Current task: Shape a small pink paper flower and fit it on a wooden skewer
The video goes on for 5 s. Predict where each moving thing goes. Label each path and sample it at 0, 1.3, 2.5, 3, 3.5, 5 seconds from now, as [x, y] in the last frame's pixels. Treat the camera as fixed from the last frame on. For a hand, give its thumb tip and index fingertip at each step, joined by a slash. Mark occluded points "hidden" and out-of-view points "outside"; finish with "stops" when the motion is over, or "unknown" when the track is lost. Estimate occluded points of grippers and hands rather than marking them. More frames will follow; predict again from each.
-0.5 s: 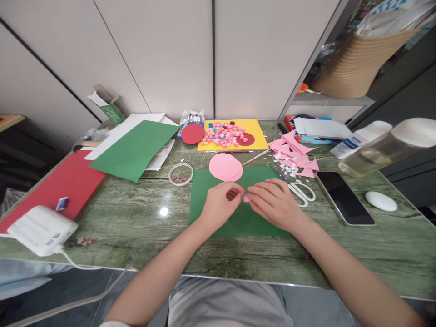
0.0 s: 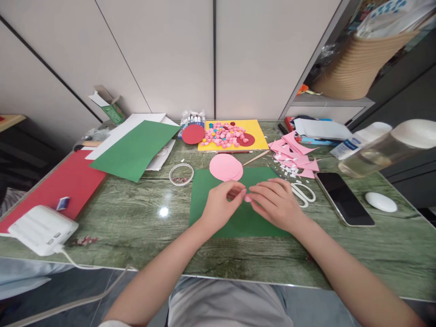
small pink paper flower: [247, 198] [249, 199] [251, 193] [250, 193] [249, 189] [249, 198]
left hand: [244, 194]/[246, 191] [246, 195]/[247, 194] [252, 201]/[247, 183] [251, 200]/[248, 186] [250, 196]/[241, 185] [248, 198]/[246, 198]

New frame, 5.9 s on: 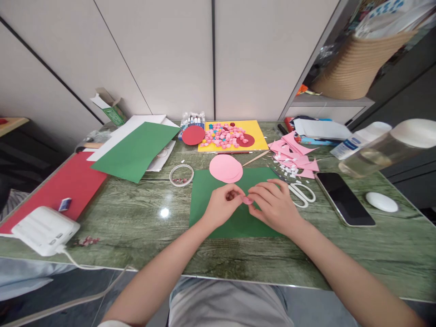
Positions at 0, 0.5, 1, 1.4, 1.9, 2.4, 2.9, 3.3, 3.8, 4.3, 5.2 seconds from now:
small pink paper flower: [247, 200] [248, 200] [247, 201] [247, 200] [247, 199] [247, 198] [247, 198] [251, 206] [249, 205] [249, 204] [249, 211]
right hand: [252, 200]/[247, 202] [253, 200]/[249, 201] [253, 200]/[250, 200] [253, 199]/[251, 200] [253, 200]/[251, 199] [253, 199]/[251, 200] [255, 200]/[253, 201] [255, 206]/[254, 206] [254, 204]/[254, 206] [256, 205]/[254, 208] [255, 209]/[254, 210]

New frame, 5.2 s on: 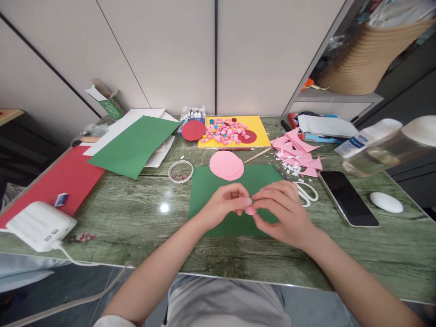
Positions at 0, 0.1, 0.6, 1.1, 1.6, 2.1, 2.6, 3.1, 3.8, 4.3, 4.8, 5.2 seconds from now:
small pink paper flower: [250, 210] [250, 209] [250, 206] [251, 205] [252, 199] [252, 201] [254, 199] [254, 200] [258, 199] [258, 202] stops
left hand: [253, 203]/[249, 203] [254, 203]/[248, 203] [251, 202]/[249, 201] [255, 198]/[249, 190] [254, 197]/[245, 196] [254, 198]/[247, 200] [254, 198]/[254, 195] [254, 196]/[248, 196] [254, 205]/[262, 203] [249, 208]/[259, 206] stops
right hand: [256, 208]/[255, 209] [256, 207]/[255, 209] [255, 206]/[254, 208] [255, 204]/[255, 206] [259, 203]/[260, 203] [257, 204]/[259, 205] [259, 202]/[259, 205] [259, 201]/[259, 203] [263, 199]/[262, 199] [263, 203]/[263, 203] stops

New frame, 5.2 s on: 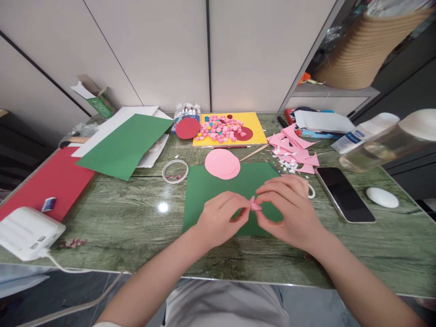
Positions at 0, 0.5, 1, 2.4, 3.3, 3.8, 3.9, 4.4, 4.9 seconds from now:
small pink paper flower: [255, 204] [254, 205] [254, 206] [253, 211] [250, 196] stops
left hand: [247, 207]/[254, 209] [245, 209]/[254, 211] [250, 214]/[254, 214] [247, 215]/[245, 225] [248, 206]/[239, 201] [248, 201]/[238, 189] [248, 202]/[239, 185] stops
right hand: [260, 205]/[260, 205] [260, 206]/[260, 206] [259, 205]/[258, 205] [257, 214]/[256, 212] [252, 201]/[254, 200] stops

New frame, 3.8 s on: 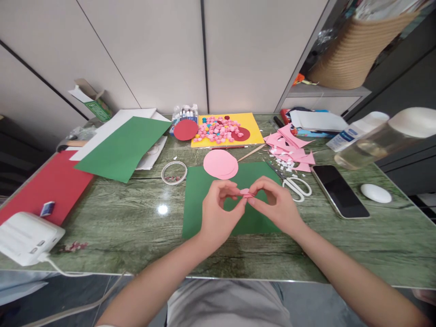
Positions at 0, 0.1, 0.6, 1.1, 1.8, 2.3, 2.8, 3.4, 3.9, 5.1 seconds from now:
left hand: [245, 200]/[236, 188] [245, 201]/[237, 184] [243, 201]/[236, 183] [241, 202]/[238, 186] [228, 200]/[231, 196] unknown
right hand: [248, 197]/[250, 197] [248, 198]/[250, 197] [250, 198]/[253, 197] [250, 199]/[252, 198] [255, 199]/[249, 198] [253, 199]/[249, 198] [254, 197]/[250, 196] [253, 201]/[248, 200] [254, 202]/[249, 201] [258, 200]/[254, 199]

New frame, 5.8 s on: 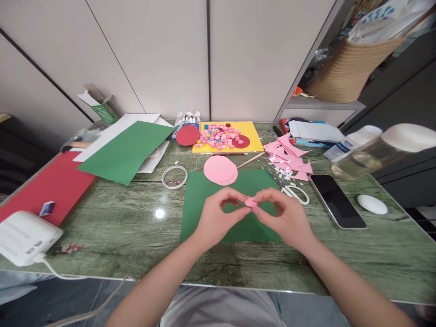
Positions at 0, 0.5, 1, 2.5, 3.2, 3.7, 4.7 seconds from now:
left hand: [250, 209]/[246, 203] [247, 201]/[239, 198] [248, 202]/[238, 195] [248, 206]/[243, 199] [245, 206]/[245, 201] [240, 205]/[245, 197] [241, 205]/[246, 201]
right hand: [253, 207]/[253, 204] [250, 202]/[248, 200] [249, 200]/[250, 205] [252, 202]/[252, 208] [250, 201]/[250, 205] [251, 203]/[244, 197] [252, 204]/[249, 202]

